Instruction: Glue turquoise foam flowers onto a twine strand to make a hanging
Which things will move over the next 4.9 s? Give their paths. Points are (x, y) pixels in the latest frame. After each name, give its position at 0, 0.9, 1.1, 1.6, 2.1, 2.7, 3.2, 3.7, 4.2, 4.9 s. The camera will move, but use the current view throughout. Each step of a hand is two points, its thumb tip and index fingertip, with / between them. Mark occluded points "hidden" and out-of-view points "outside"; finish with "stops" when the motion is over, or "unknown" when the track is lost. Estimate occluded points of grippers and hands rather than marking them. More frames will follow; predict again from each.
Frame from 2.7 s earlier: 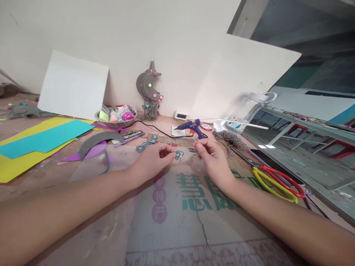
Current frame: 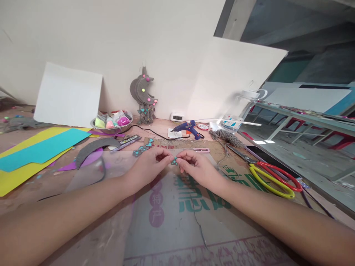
right hand: (177, 160)/(177, 162) (178, 157)/(179, 162) (178, 157)/(179, 162) (178, 159)/(181, 166) (185, 153)/(193, 161) (194, 147)/(195, 154) (186, 152)/(185, 157) (180, 158)/(179, 163) (195, 140)/(198, 144) (192, 133)/(191, 127)

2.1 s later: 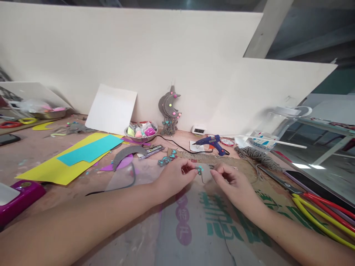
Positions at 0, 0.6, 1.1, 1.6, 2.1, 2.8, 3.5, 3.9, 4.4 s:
blue hot glue gun: (212, 142) (212, 142) (212, 142) (212, 142) (212, 142) (211, 143) (213, 137) (238, 151) (236, 178)
left hand: (197, 170)/(195, 173) (198, 171)/(196, 175) (198, 172)/(197, 175) (200, 175)/(201, 178) (200, 173)/(197, 177) (199, 174)/(196, 178) (198, 173)/(196, 176) (198, 170)/(193, 174) (197, 168)/(192, 172)
right hand: (212, 171)/(221, 181) (225, 166)/(225, 173) (214, 169)/(212, 175) (208, 175)/(206, 180) (224, 158)/(226, 162) (217, 149)/(215, 142) (211, 144)/(207, 143) (230, 158)/(225, 161) (224, 183)/(223, 186)

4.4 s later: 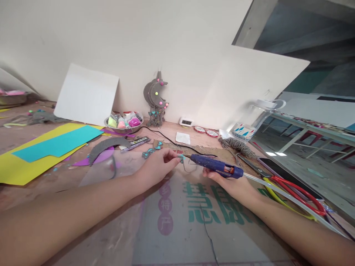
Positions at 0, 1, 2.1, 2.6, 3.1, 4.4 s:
right hand: (207, 171)/(206, 174) (205, 174)/(207, 173) (204, 172)/(202, 165) (205, 172)/(204, 167) (205, 172)/(206, 169) unknown

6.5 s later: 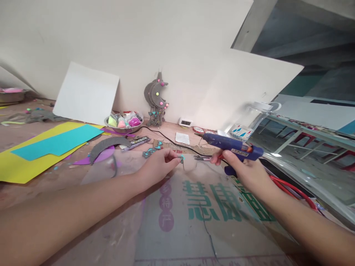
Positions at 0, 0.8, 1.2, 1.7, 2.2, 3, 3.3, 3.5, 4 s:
twine strand with turquoise foam flower: (182, 160) (182, 159) (183, 159) (183, 159) (183, 158) (187, 163) (187, 164) (187, 166) (186, 163)
blue hot glue gun: (233, 147) (198, 134) stops
left hand: (182, 159)/(177, 163) (182, 159)/(177, 162) (183, 159)/(178, 163) (183, 159)/(177, 163) (183, 158)/(178, 162) (185, 164)/(181, 168) stops
right hand: (222, 150)/(216, 160) (197, 139)/(199, 140) (202, 139)/(203, 140) (207, 141)/(207, 139) (184, 170)/(192, 164) (193, 159)/(188, 161) (192, 159)/(187, 163) stops

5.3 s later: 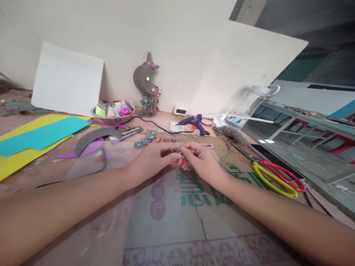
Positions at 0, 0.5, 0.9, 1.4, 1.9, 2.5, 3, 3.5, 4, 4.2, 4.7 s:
left hand: (180, 156)/(186, 163) (178, 151)/(177, 164) (178, 148)/(179, 161) (177, 147)/(179, 157) (178, 156)/(183, 157) (177, 153)/(180, 159) (178, 152)/(181, 157) (178, 151)/(175, 153) (178, 151)/(174, 155) stops
right hand: (180, 148)/(179, 155) (180, 149)/(179, 156) (180, 150)/(177, 150) (181, 152)/(178, 146) (183, 150)/(179, 145) (182, 152)/(178, 145) (179, 150)/(179, 149) stops

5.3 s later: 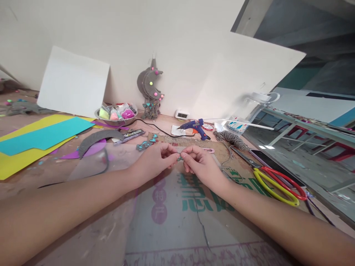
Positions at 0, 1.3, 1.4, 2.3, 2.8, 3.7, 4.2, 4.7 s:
twine strand with turquoise foam flower: (180, 157) (182, 156) (182, 156) (187, 150) (193, 144) stops
left hand: (180, 155)/(176, 159) (168, 139)/(165, 152) (167, 139)/(165, 153) (172, 143)/(168, 152) (186, 168)/(175, 182) (174, 145)/(171, 148) (182, 133)/(174, 138) (182, 140)/(181, 140)
right hand: (181, 153)/(183, 157) (186, 151)/(185, 156) (186, 150)/(186, 155) (190, 145)/(191, 151) (195, 138)/(196, 145) stops

